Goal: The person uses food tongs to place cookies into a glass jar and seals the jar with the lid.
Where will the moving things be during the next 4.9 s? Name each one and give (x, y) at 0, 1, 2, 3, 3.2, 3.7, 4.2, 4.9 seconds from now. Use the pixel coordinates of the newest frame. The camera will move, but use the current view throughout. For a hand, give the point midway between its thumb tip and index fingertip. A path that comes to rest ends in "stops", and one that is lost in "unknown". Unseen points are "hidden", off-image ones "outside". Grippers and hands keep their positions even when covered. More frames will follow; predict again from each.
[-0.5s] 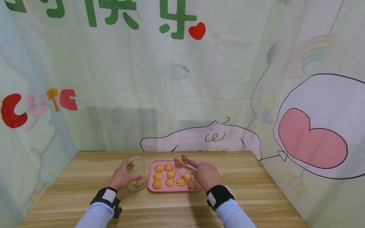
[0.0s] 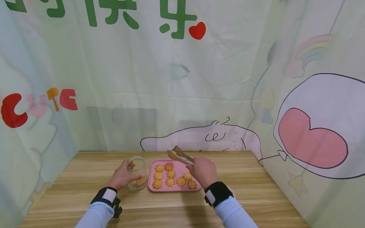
metal food tongs: (184, 158) (159, 153) (151, 159) (174, 159) (177, 162) (180, 171) (181, 173) (187, 171)
golden swirl cookie: (173, 153) (145, 148) hidden hidden hidden hidden hidden hidden
golden swirl cookie: (171, 174) (171, 174) (171, 174) (171, 174) (171, 174) (171, 174) (171, 174) (180, 171)
right hand: (194, 168) (172, 164) (166, 169) (186, 169) (188, 172) (191, 180) (193, 180) (198, 179)

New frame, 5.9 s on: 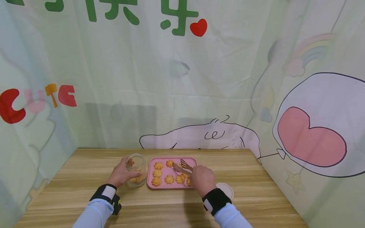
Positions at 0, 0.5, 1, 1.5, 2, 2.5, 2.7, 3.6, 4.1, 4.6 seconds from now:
metal food tongs: (186, 169) (187, 167) (187, 163) (180, 155) (170, 151) (156, 152) (152, 154) (164, 153) (175, 157) (177, 161)
golden swirl cookie: (180, 168) (180, 166) (179, 160) (171, 152) (159, 147) (144, 149) (140, 152) hidden hidden hidden
right hand: (197, 177) (198, 177) (197, 173) (192, 167) (183, 164) (171, 165) (167, 167) (178, 166) (186, 167) (188, 172)

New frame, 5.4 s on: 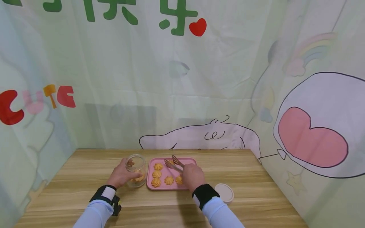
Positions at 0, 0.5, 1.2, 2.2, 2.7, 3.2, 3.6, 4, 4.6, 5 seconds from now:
metal food tongs: (177, 166) (178, 166) (178, 166) (179, 162) (174, 153) (163, 151) (154, 155) (148, 159) (151, 156) (157, 154)
golden swirl cookie: (171, 163) (171, 162) (171, 162) (169, 158) (163, 148) (150, 146) (140, 151) (134, 155) hidden hidden
right hand: (188, 173) (188, 175) (188, 176) (189, 172) (184, 163) (174, 161) (168, 165) (162, 168) (165, 166) (170, 164)

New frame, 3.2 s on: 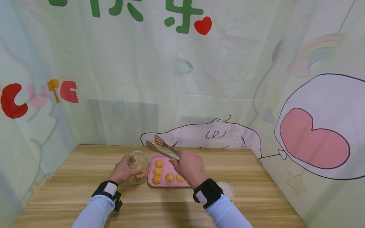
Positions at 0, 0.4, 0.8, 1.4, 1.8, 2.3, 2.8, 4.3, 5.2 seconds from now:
metal food tongs: (165, 149) (156, 152) (151, 156) (153, 154) (159, 151) (168, 153) (169, 163) (172, 169) (173, 169)
golden swirl cookie: (153, 144) (143, 148) (137, 151) hidden hidden hidden hidden hidden hidden
golden swirl cookie: (157, 171) (157, 171) (157, 171) (157, 171) (157, 171) (157, 171) (157, 171) (165, 167) (166, 167)
right hand: (176, 159) (170, 162) (165, 165) (168, 164) (172, 162) (180, 164) (182, 174) (185, 178) (186, 179)

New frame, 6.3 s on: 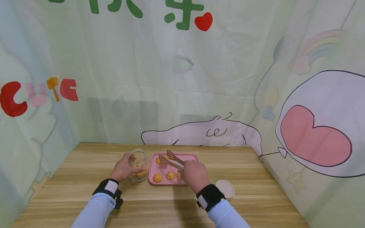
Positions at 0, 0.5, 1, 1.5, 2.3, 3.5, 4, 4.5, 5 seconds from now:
metal food tongs: (174, 160) (172, 153) (161, 149) (153, 153) (161, 149) (169, 159) (168, 161) stops
golden swirl cookie: (165, 158) (161, 148) (150, 146) (141, 148) hidden hidden hidden hidden hidden
right hand: (186, 172) (183, 164) (175, 162) (169, 163) (175, 161) (182, 170) (178, 172) stops

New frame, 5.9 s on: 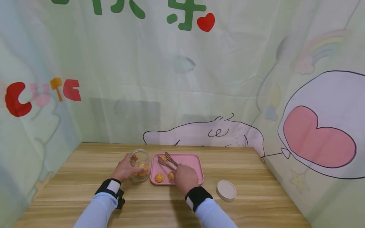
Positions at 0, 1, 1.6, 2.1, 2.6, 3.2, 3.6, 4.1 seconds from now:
metal food tongs: (169, 163) (175, 154) (163, 147) (154, 153) (154, 153) (162, 148) (169, 150) (170, 165)
golden swirl cookie: (164, 158) (167, 149) (153, 140) (141, 146) (142, 159) stops
right hand: (180, 173) (186, 164) (177, 157) (168, 161) (168, 160) (176, 160) (181, 161) (184, 176)

